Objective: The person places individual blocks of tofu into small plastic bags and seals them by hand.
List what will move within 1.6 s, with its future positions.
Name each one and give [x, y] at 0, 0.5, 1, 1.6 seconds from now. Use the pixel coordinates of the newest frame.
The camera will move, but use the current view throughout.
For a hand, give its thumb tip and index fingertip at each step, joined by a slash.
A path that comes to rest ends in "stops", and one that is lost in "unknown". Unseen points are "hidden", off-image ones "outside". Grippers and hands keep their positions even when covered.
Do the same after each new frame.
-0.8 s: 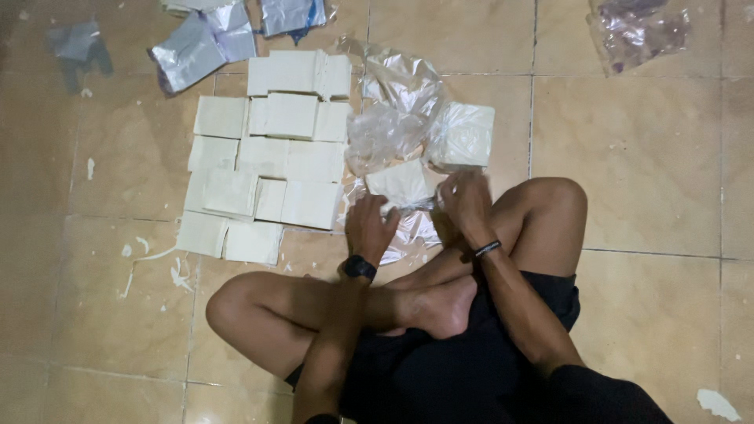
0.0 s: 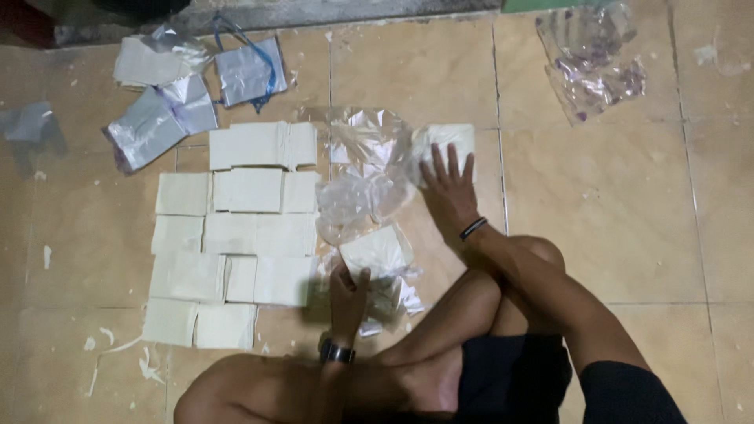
bagged white tofu block: [445, 151] [471, 66] stops
bagged white tofu block: [375, 254] [376, 252] [384, 246] [440, 210]
empty clear plastic bag: [392, 302] [392, 302] [392, 302] [408, 290]
left hand: [375, 265]/[347, 261] [373, 264]/[357, 263] [383, 253]/[364, 262] [408, 259]/[390, 245]
right hand: [426, 196]/[420, 167] [415, 171]/[428, 161] [397, 252]/[413, 250] [442, 210]/[447, 200]

